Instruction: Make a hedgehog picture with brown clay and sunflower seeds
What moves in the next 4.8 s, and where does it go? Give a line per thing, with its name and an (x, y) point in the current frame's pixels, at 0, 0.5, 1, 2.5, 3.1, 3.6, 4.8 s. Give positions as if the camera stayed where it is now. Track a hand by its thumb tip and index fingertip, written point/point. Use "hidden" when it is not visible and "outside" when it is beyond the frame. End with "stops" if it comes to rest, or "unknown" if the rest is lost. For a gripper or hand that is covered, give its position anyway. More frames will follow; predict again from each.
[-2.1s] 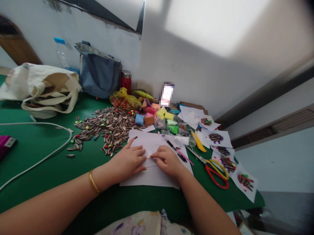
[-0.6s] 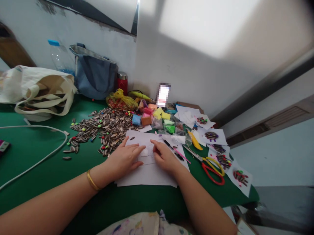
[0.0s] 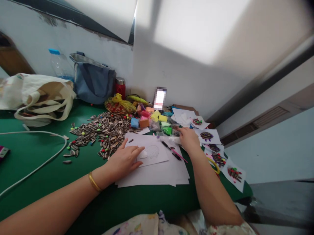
small bag of black clay: (177, 132) (179, 129) (151, 146) (152, 151) (154, 151) (155, 148) (164, 140)
left hand: (141, 162)/(145, 149) (140, 159)/(144, 150) (148, 148)/(146, 146) (143, 149)/(143, 153) (144, 149)/(143, 153) (144, 147)/(143, 149) (140, 141)/(140, 147)
right hand: (181, 134)/(177, 131) (179, 128)/(178, 128) (154, 144)/(150, 141) (149, 157)/(148, 149) (150, 153)/(150, 153) (151, 151)/(150, 150) (160, 141)/(161, 142)

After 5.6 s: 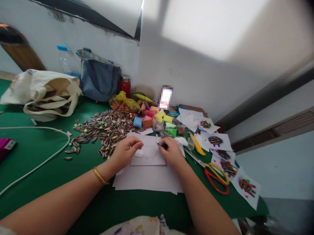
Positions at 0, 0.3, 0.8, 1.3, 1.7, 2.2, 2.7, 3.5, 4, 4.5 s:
small bag of black clay: (163, 145) (164, 145) (161, 147) (156, 149) (159, 147) (155, 150) (164, 145) (169, 146) hidden hidden
left hand: (142, 143)/(141, 147) (142, 144)/(141, 144) (146, 152)/(146, 153) (149, 160)/(150, 162) (147, 156)/(149, 158) (148, 154)/(149, 155) (145, 147)/(143, 151) (144, 144)/(142, 145) (144, 145)/(142, 148) (144, 142)/(145, 149)
right hand: (161, 147)/(160, 143) (165, 147)/(162, 142) (159, 148)/(160, 145) (154, 152)/(150, 142) (155, 150)/(153, 140) (153, 151)/(152, 144) (162, 144)/(160, 146) (165, 145)/(168, 141) (155, 148)/(153, 145) (155, 149)/(151, 145)

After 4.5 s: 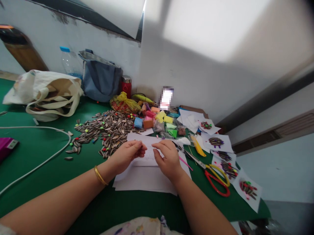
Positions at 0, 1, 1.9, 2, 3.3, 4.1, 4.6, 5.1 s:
tiny black clay ball: (145, 148) (149, 155) hidden hidden (141, 164) (141, 164) (140, 165) (142, 154)
left hand: (144, 142)/(145, 150) (136, 165)/(145, 142) (136, 165)/(145, 143) stops
right hand: (156, 150)/(152, 146) (150, 155)/(148, 155) (146, 170)/(140, 167) (146, 169)/(140, 167) (144, 164)/(137, 158) (147, 163)/(141, 160) (141, 164)/(141, 164) (142, 154)/(141, 153)

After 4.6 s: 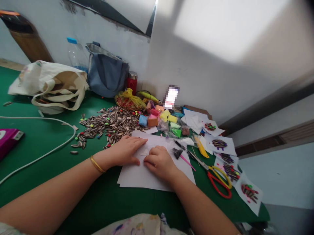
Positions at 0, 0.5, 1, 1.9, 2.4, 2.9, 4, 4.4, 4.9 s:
small bag of brown clay: (185, 131) (185, 131) (185, 131) (185, 131) (186, 132) (186, 133) (152, 148) (153, 148) (152, 150)
tiny black clay ball: (145, 163) (147, 151) stops
left hand: (140, 162)/(148, 142) (140, 163)/(148, 142) (140, 162)/(148, 142) (140, 162)/(148, 142) (140, 162)/(148, 142) (144, 161)/(150, 143) (147, 148)/(149, 144) (147, 149)/(152, 146) (148, 149)/(147, 148)
right hand: (145, 162)/(145, 161) (147, 151)/(145, 151) (150, 152)/(146, 150) (151, 154)/(145, 152) (174, 138)/(171, 134) (185, 132)/(182, 132) (154, 151)/(152, 146) (153, 151)/(150, 147) (152, 152)/(150, 148)

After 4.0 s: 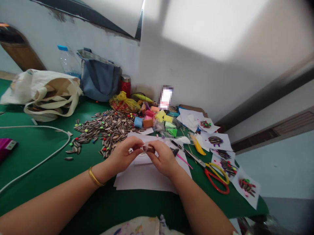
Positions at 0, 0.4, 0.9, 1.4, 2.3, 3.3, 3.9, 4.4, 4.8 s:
small bag of brown clay: (147, 149) (147, 150) (147, 151) (146, 152) (145, 151) (147, 150) (175, 138) (175, 141) (178, 145)
small paper with hedgehog outline: (146, 158) (146, 158) (146, 158) (146, 158) (146, 158) (146, 158) (146, 158) (146, 158) (148, 152)
small piece of brown clay: hidden hidden hidden hidden hidden hidden (141, 147) (141, 147) (137, 138)
left hand: (142, 149)/(143, 145) (141, 150)/(146, 147) (143, 150)/(142, 150) (141, 150)/(141, 148) (140, 148)/(141, 148) (141, 147)/(140, 148) (141, 146)/(140, 147) (140, 145)/(139, 148) (136, 141)/(138, 140)
right hand: (148, 152)/(146, 147) (147, 153)/(145, 149) (146, 154)/(145, 149) (147, 153)/(144, 151) (147, 153)/(146, 155) (149, 152)/(147, 151) (176, 139)/(173, 134) (174, 140)/(171, 132) (153, 141)/(154, 137)

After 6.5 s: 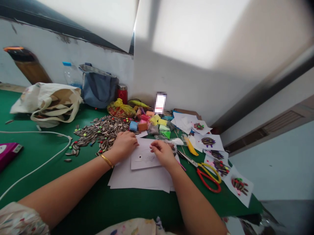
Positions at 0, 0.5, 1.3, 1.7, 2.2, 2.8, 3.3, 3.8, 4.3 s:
small paper with hedgehog outline: (146, 157) (140, 162) (140, 162) (140, 162) (140, 162) (146, 158) (144, 157) (139, 162) (139, 162)
left hand: (138, 144)/(136, 145) (143, 149)/(142, 152) (142, 153)/(139, 157) (143, 154)/(141, 158) (141, 154)/(141, 156) (140, 150)/(141, 151) (137, 149)/(137, 150) (137, 154)/(139, 152) (134, 157)/(134, 154)
right hand: (151, 146)/(150, 146) (144, 152)/(144, 151) (143, 156)/(142, 157) (144, 156)/(143, 156) (145, 156)/(145, 157) (155, 145)/(151, 140) (152, 149)/(148, 144) (144, 155)/(138, 151) (142, 156)/(138, 152)

